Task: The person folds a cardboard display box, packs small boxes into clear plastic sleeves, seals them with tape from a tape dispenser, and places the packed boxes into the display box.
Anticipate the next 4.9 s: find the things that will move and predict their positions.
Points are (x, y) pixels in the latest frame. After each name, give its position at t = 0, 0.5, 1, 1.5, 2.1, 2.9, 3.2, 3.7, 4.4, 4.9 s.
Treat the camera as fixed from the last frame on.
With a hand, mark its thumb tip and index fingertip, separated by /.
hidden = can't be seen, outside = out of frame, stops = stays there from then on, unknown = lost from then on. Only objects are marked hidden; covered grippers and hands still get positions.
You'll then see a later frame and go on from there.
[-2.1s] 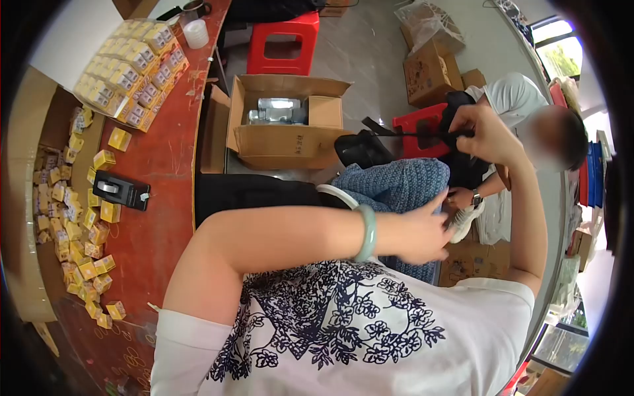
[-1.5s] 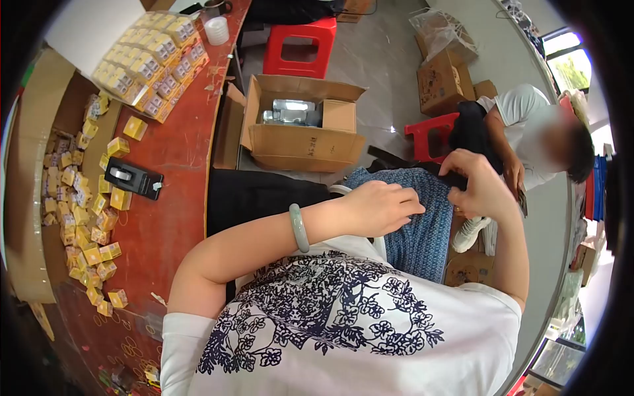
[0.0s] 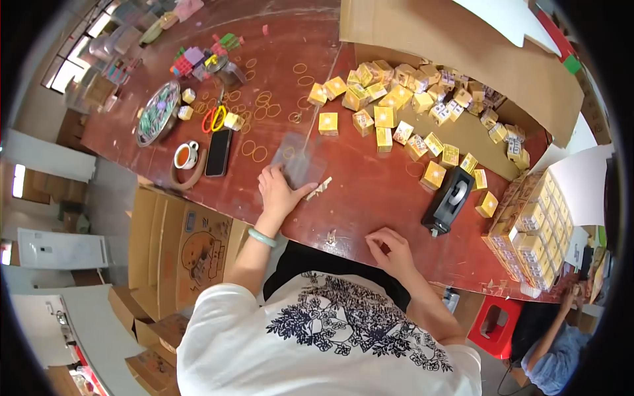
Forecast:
clear plastic sleeve: (295, 161) (303, 171) (309, 198) (266, 172) (318, 184) (358, 191) (364, 193) (375, 215) hidden hidden
small yellow box: (328, 124) (328, 124) (328, 124) (331, 144) (361, 191) (369, 191) (368, 199) (378, 217) hidden hidden
left hand: (307, 183)/(289, 167) (323, 193)/(289, 156) (328, 215)/(325, 185) (288, 202)/(279, 182) (327, 193)/(313, 168) (370, 215)/(353, 179) (375, 218)/(360, 175) (380, 233)/(370, 186) (412, 246)/(425, 235) (408, 245)/(422, 240)
right hand: (367, 242)/(365, 239) (314, 163)/(317, 150) (344, 194)/(340, 187) (328, 155)/(322, 131) (359, 199)/(374, 173) (377, 210)/(367, 189) (401, 195)/(402, 177) (389, 207)/(385, 192) (452, 226)/(453, 225) (438, 227)/(436, 227)

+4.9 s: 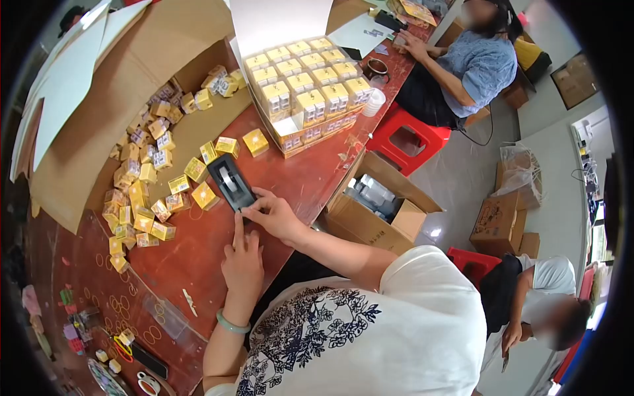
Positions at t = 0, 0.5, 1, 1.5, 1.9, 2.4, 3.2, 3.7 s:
clear plastic sleeve: hidden (240, 252) (234, 270) (209, 265) (224, 282) (205, 276) (236, 267) (235, 261)
small yellow box: hidden (232, 262) (219, 289) (190, 274) (211, 298) (205, 289) (236, 282) (229, 275)
small yellow box: (256, 143) (256, 143) (256, 143) (256, 143) (256, 143) (264, 162) (281, 198) (229, 241)
left hand: (254, 250)/(251, 236) (252, 264)/(230, 241) (246, 284)/(229, 255) (199, 278)/(179, 266) (239, 276)/(197, 269) (231, 275)/(199, 266) (252, 271)/(219, 261) (251, 264)/(217, 255)
right hand: (246, 214)/(246, 216) (255, 231)/(243, 229) (233, 256)/(210, 245) (236, 253)/(232, 251) (214, 246)/(213, 247) (259, 173)/(254, 155) (274, 221)/(272, 203) (238, 251)/(221, 238)

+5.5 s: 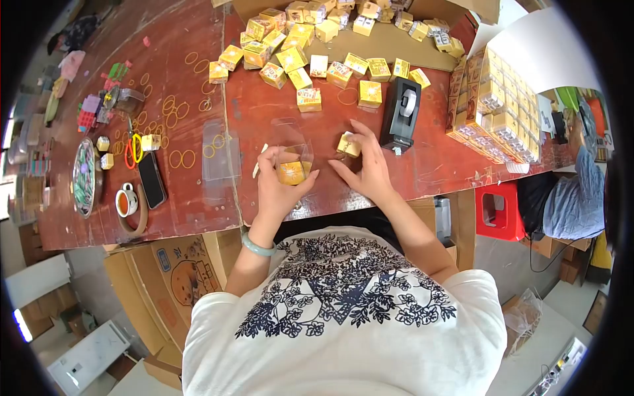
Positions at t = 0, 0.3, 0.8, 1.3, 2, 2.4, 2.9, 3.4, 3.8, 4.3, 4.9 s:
clear plastic sleeve: hidden (314, 168) (323, 158) (346, 179) (349, 172) (345, 171) (360, 166) (368, 168) (373, 170) (379, 172) (373, 187)
small yellow box: hidden (308, 174) hidden hidden hidden hidden hidden hidden hidden hidden (357, 195)
small yellow box: (349, 146) (353, 140) (343, 152) (342, 179) (348, 172) (345, 171) (359, 166) (367, 169) (373, 171) (380, 173) (386, 179)
right hand: (345, 159)/(348, 139) (341, 152)/(355, 126) (331, 170)/(337, 142) (349, 161)/(342, 150) (341, 182)/(335, 164) (343, 171)/(334, 154) (366, 166)/(371, 151) (402, 143)/(403, 140) (401, 135)/(397, 140) (420, 164)/(417, 162) (400, 170)/(386, 125)

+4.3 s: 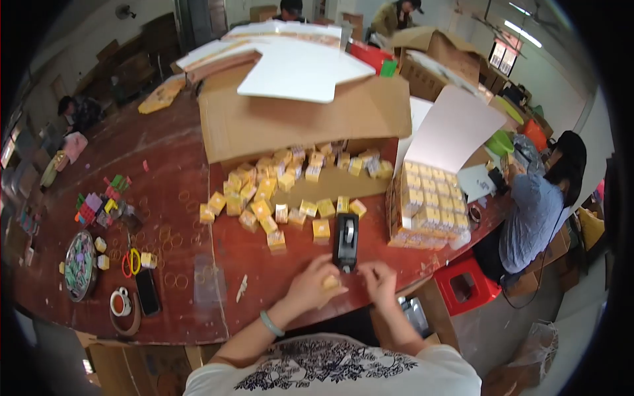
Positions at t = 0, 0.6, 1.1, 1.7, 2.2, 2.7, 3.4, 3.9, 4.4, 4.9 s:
clear plastic sleeve: (330, 283) (322, 289) (326, 295) (431, 247) (448, 206) (432, 212) (419, 220) hidden hidden hidden
small yellow box: hidden (315, 300) (319, 308) (418, 249) (438, 205) hidden hidden hidden hidden hidden
small yellow box: (330, 283) (327, 281) (329, 287) (443, 245) (459, 206) (443, 210) (421, 216) hidden hidden hidden
left hand: (341, 290)/(335, 276) (339, 294)/(335, 263) (330, 284)/(334, 254) (416, 235)/(421, 215) (421, 221)/(431, 210) (420, 222)/(430, 207) (328, 280)/(333, 282) (243, 304)/(247, 304) (280, 111)/(294, 119) (259, 137)/(279, 143)
right hand: (362, 271)/(360, 271) (338, 275)/(322, 249) (342, 281)/(337, 250) (431, 267)/(439, 233) (460, 220)/(471, 198) (431, 223)/(434, 196) (382, 284)/(382, 276) (411, 207)/(418, 196) (444, 182)/(455, 176) (333, 84)/(320, 101)

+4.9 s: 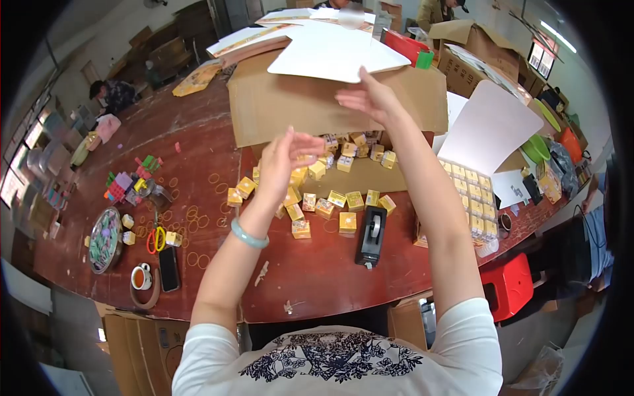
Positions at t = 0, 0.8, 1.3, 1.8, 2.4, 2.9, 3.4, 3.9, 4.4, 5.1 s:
printed cardboard display box: (332, 53) (308, 182) (316, 189) (314, 262) (298, 304) (290, 297) (299, 303) (295, 303) (305, 298) (308, 288)
left hand: (284, 125)/(306, 132) (287, 187)/(282, 172) (248, 214)/(239, 189) (223, 242)/(219, 216) (286, 300)/(284, 261) (285, 271)/(287, 245) (276, 293)/(281, 254) (271, 277)/(274, 251) (269, 313)/(266, 297) (285, 298)/(275, 291)
right hand: (363, 73)/(351, 90) (361, 235)/(403, 193) (374, 196)/(369, 189) (352, 245)/(345, 241) (345, 285)/(348, 267) (343, 277)/(323, 276) (351, 269)/(327, 275) (327, 296)/(329, 272) (326, 297)/(339, 271) (340, 285)/(357, 261)

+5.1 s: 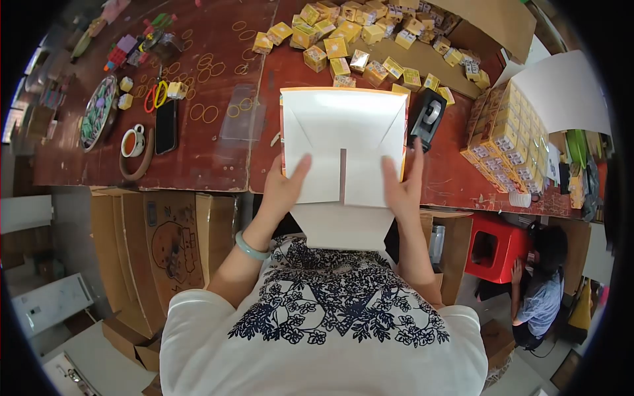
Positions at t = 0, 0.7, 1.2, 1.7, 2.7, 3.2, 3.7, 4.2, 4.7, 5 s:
printed cardboard display box: (343, 158) (338, 159) (338, 147) (489, 101) (548, 125) (546, 113) stops
clear plastic sleeve: (243, 114) (243, 114) (243, 114) (243, 114) (243, 114) (243, 114) (243, 114) (243, 122) (236, 131) (235, 127)
left hand: (311, 166)/(298, 155) (313, 182)/(290, 167) (276, 177)/(309, 162) (269, 151)/(305, 127) (527, 84)/(524, 57) (433, 122)/(446, 113) (248, 137)/(217, 121) (256, 141)/(220, 124) (211, 118)/(196, 109) (203, 111)/(202, 109)
right hand: (386, 164)/(410, 142) (331, 190)/(327, 171) (336, 204)/(338, 167) (554, 224)/(558, 209) (534, 163)/(550, 172) (517, 194)/(532, 192) (293, 141)/(287, 132) (239, 108)/(241, 104) (246, 103)/(239, 95) (248, 107)/(247, 104)

